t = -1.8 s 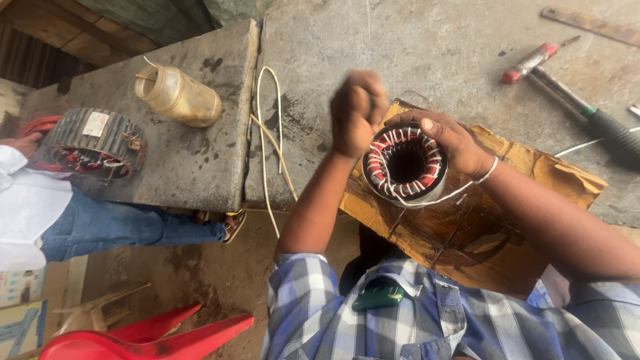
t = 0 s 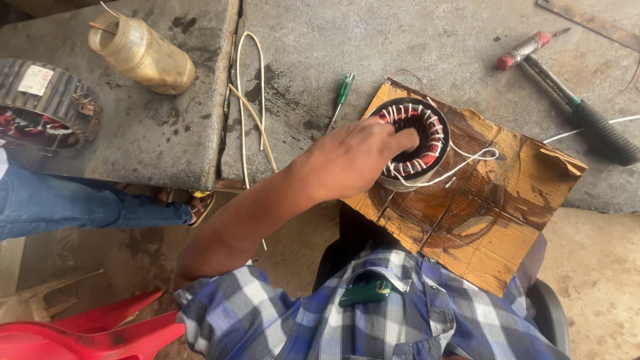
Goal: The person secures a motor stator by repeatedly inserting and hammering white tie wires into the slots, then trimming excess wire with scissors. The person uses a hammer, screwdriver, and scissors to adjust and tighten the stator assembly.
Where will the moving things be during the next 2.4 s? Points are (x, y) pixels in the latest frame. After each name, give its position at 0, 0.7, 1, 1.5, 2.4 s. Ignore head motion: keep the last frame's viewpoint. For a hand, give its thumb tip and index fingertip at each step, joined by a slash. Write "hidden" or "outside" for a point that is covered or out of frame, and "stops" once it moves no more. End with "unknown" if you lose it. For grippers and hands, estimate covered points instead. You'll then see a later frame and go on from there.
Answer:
blue-handled scissors: hidden (543, 197) (450, 231) (426, 232) (404, 207)
left hand: (381, 149)/(409, 141) (400, 195)/(400, 178) (380, 176)/(374, 166) (382, 171)/(376, 167) (380, 170)/(380, 164)
right hand: (592, 184)/(609, 168) (556, 254)/(531, 217) (497, 268)/(447, 253) (469, 261)/(426, 259) (436, 242)/(402, 236)

